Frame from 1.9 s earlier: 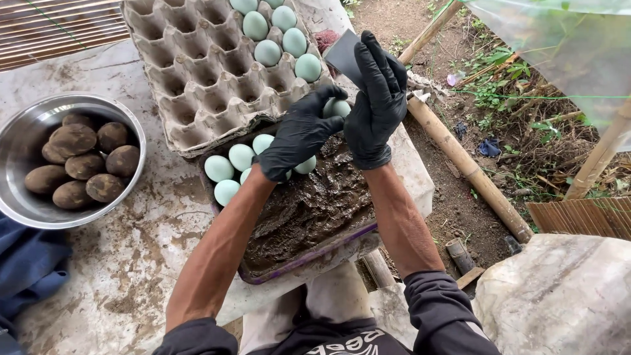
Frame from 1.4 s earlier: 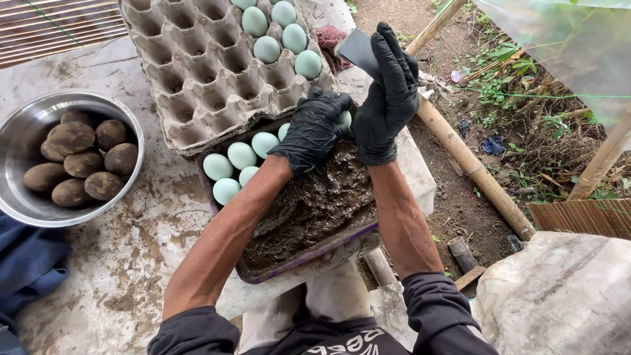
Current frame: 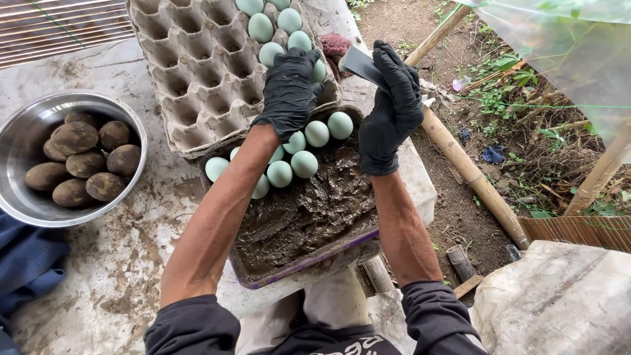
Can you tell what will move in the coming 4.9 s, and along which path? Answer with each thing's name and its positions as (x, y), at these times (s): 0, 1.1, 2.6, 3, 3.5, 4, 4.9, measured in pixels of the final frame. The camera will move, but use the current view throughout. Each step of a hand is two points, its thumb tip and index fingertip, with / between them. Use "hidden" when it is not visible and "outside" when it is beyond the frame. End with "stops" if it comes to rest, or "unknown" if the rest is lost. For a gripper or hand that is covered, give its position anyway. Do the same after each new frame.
pale blue-green egg: (315, 70) (253, 118) (273, 122) (286, 122) (291, 109) (286, 89) (292, 102)
dark gray sandpaper piece: (363, 66) (284, 106) (384, 113) (376, 117) stops
reddish cloth rag: (335, 47) (335, 47) (335, 47) (335, 47) (335, 47) (330, 37) (325, 80)
left hand: (314, 75)/(312, 51) (259, 102)/(272, 89) (261, 105)/(282, 100) (276, 106)/(295, 101) (275, 91)/(295, 90) (276, 73)/(301, 73) (299, 95)/(300, 81)
right hand: (385, 78)/(381, 55) (302, 127)/(285, 99) (387, 129)/(388, 102) (370, 130)/(362, 105) (376, 87)/(381, 59) (350, 38)/(342, 30) (351, 78)/(344, 64)

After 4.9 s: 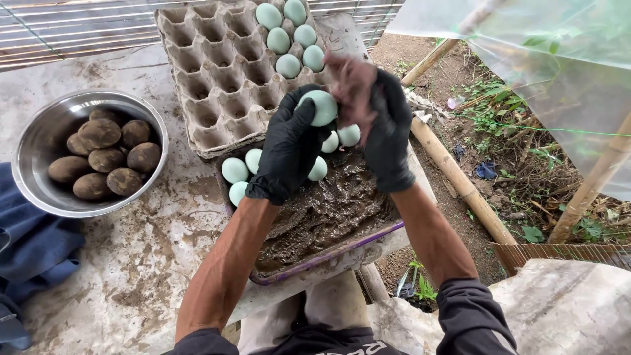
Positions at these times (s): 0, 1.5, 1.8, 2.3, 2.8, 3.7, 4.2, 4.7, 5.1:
pale blue-green egg: (318, 107) (294, 98) (249, 78) (263, 59) (268, 63) hidden hidden (265, 64) (265, 64)
pale blue-green egg: (288, 66) (288, 66) (288, 66) (288, 66) (288, 66) (299, 58) (312, 34) (346, 35) (380, 63)
reddish cloth rag: (353, 89) (345, 71) (345, 71) (345, 71) (345, 71) (345, 71) (341, 65) (360, 51) (365, 48)
left hand: (316, 103)/(316, 91) (293, 104)/(286, 72) (262, 71)/(241, 58) (282, 57)/(280, 35) (290, 60)/(288, 43) (301, 61)/(297, 49) (304, 37)/(313, 22) (344, 44)/(346, 25) (369, 78)/(381, 56)
right hand: (365, 90)/(358, 77) (384, 118)/(391, 103) (385, 133)/(393, 118) (400, 129)/(406, 115) (393, 133)/(395, 121) (397, 129)/(400, 114) (338, 78)/(327, 53) (369, 46)/(364, 22) (379, 47)/(367, 44)

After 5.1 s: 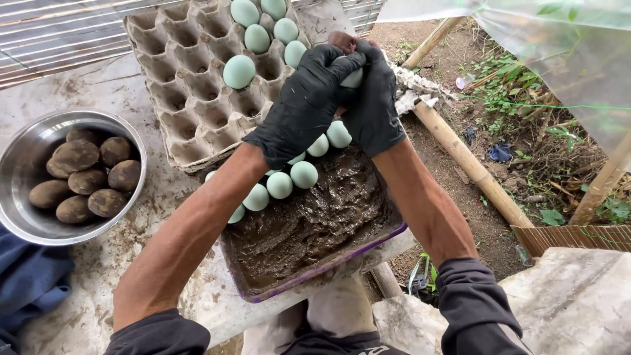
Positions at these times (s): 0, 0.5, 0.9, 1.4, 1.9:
pale blue-green egg: (348, 71) (335, 77) (323, 77) (321, 93) (296, 84)
reddish cloth rag: (345, 43) (365, 49) (355, 74) (348, 79) (334, 63)
left hand: (351, 78)/(361, 53) (339, 72)/(340, 55) (305, 63)/(325, 67) (309, 81)/(323, 73) (291, 85)/(294, 62)
right hand: (361, 42)/(347, 39) (354, 60)/(348, 51) (361, 82)/(365, 37) (366, 47)/(345, 41) (348, 30)/(335, 43)

